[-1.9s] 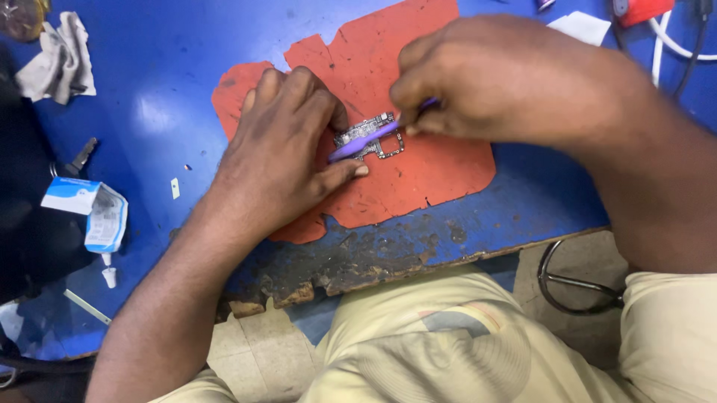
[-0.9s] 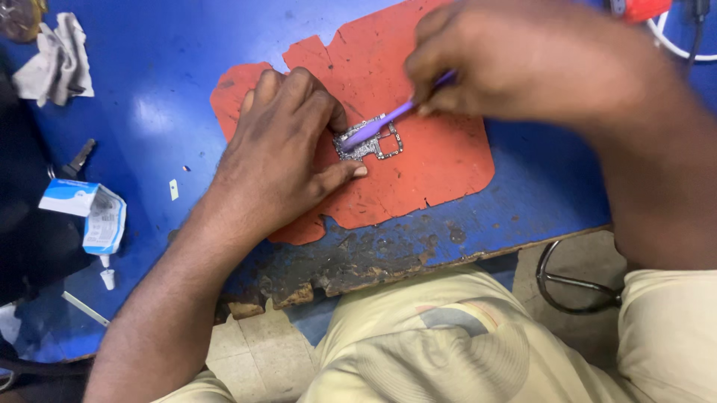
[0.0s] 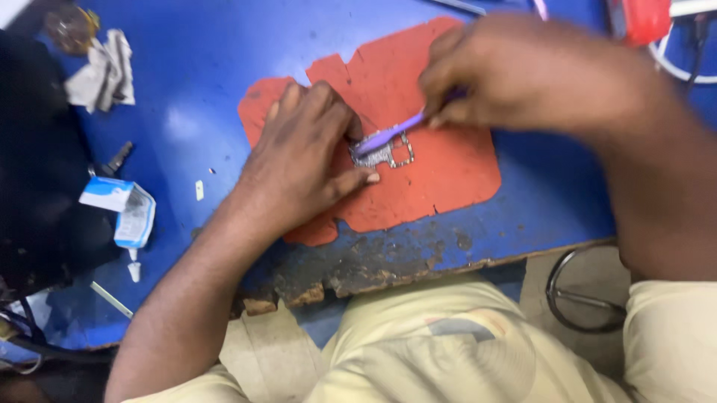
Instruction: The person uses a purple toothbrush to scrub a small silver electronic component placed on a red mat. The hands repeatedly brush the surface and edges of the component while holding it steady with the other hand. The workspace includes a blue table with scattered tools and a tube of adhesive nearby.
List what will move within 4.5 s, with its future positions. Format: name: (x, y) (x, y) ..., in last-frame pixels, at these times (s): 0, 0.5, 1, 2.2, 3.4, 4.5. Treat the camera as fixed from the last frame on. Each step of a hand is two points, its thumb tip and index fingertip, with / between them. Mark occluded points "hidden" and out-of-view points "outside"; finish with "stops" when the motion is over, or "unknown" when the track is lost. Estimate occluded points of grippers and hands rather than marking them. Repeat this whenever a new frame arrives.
purple toothbrush: (427, 115) (424, 106) (420, 113) (445, 94) (414, 122) (412, 130)
right hand: (453, 124)/(441, 113) (444, 119)/(437, 105) (447, 120)/(435, 108) (459, 107)/(449, 93) (438, 137)/(431, 122) (443, 140)/(435, 122)

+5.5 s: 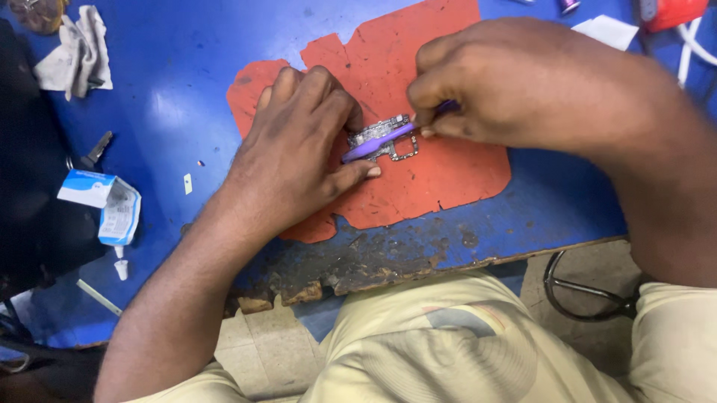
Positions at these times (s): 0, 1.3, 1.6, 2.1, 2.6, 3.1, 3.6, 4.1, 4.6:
purple toothbrush: (420, 122) (424, 108) (428, 102) (458, 80) (423, 111) (462, 81) (419, 119) (353, 112) (313, 105)
left hand: (373, 177)/(349, 129) (339, 134)/(352, 122) (338, 133)/(347, 125) (334, 135)/(353, 120) (334, 143)/(350, 129) (328, 145)/(353, 127) (326, 147)/(352, 131) (361, 124)/(372, 69) (309, 118)/(321, 98)
right hand: (460, 131)/(448, 112) (461, 116)/(450, 105) (468, 108)/(455, 97) (460, 93)/(458, 89) (463, 117)/(448, 103) (469, 93)/(459, 83) (452, 131)/(440, 116) (390, 125)/(402, 88) (413, 50)/(427, 20)

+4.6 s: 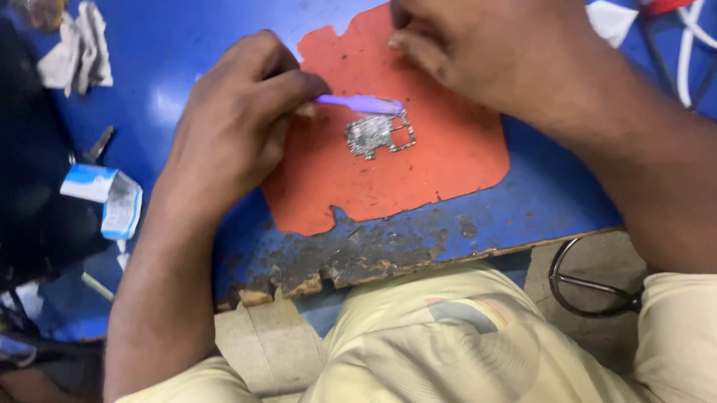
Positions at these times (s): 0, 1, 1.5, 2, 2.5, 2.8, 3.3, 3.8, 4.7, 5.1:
purple toothbrush: (305, 96) (289, 92) (284, 95) (302, 109) (283, 93) (280, 92) (280, 96) (304, 116) (297, 107) (282, 98)
left hand: (301, 110)/(312, 90) (293, 99)/(290, 101) (291, 102)/(289, 104) (303, 115)/(302, 120) (291, 105)/(289, 107) (288, 103)/(288, 100) (288, 105)/(289, 109) (313, 124)/(309, 126) (310, 112)/(305, 113) (292, 101)/(286, 109)
right hand: (403, 44)/(416, 15) (400, 87)/(399, 82) (400, 90)/(399, 88) (402, 95)/(394, 89) (420, 116)/(398, 118) (420, 117)/(395, 117) (417, 117)/(397, 115) (420, 119)/(397, 116) (422, 117)/(398, 119) (415, 117)/(374, 108)

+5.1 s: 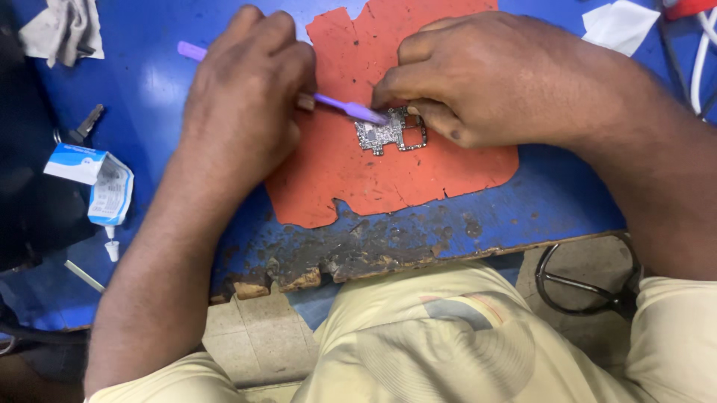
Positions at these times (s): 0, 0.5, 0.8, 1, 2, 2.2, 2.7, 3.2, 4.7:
purple toothbrush: (286, 86) (300, 107) (295, 104) (314, 117) (309, 121) (322, 128) (296, 121) (317, 126) (310, 122)
left hand: (295, 89)/(290, 98) (310, 114)/(310, 108) (309, 114)/(309, 110) (319, 123)/(330, 117) (321, 125)/(322, 115) (328, 138)/(339, 125) (311, 124)/(314, 114) (335, 130)/(341, 121) (318, 122)/(326, 116)
right hand: (426, 113)/(383, 101) (423, 118)/(378, 102) (429, 119)/(380, 104) (432, 119)/(390, 101) (438, 116)/(386, 104) (437, 117)/(387, 101) (441, 114)/(389, 103) (434, 115)/(385, 99) (440, 98)/(396, 92)

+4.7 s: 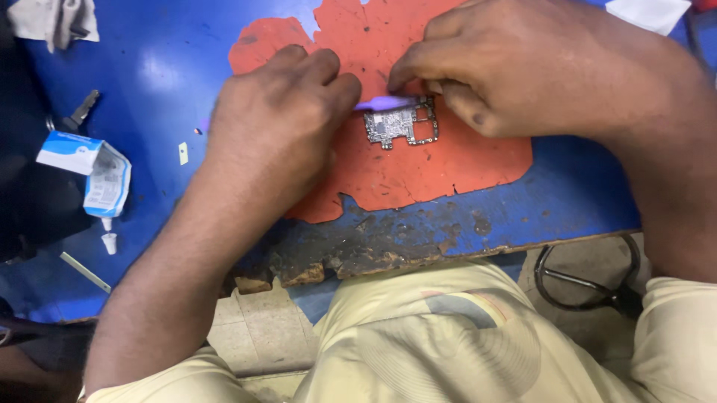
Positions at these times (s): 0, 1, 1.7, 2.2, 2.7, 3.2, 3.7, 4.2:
purple toothbrush: (314, 113) (297, 99) (311, 105) (289, 85) (311, 100) (292, 76) (308, 96) (303, 90)
left hand: (323, 113)/(331, 107) (305, 111)/(310, 103) (323, 123)/(326, 121) (307, 96)/(305, 92) (322, 110)/(330, 106) (311, 81)/(304, 85) (317, 108)/(331, 100) (320, 102)/(320, 101)

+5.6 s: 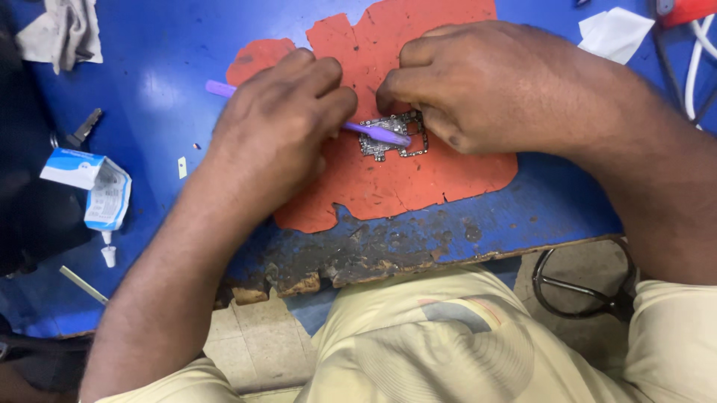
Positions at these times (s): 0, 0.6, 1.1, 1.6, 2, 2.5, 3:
left hand: (324, 125)/(331, 119) (336, 122)/(335, 122) (313, 116)/(316, 111) (336, 127)/(342, 121) (335, 128)/(338, 120) (308, 125)/(316, 112) (329, 123)/(336, 114)
right hand: (437, 114)/(394, 105) (435, 104)/(394, 100) (426, 104)/(397, 101) (426, 100)/(398, 99) stops

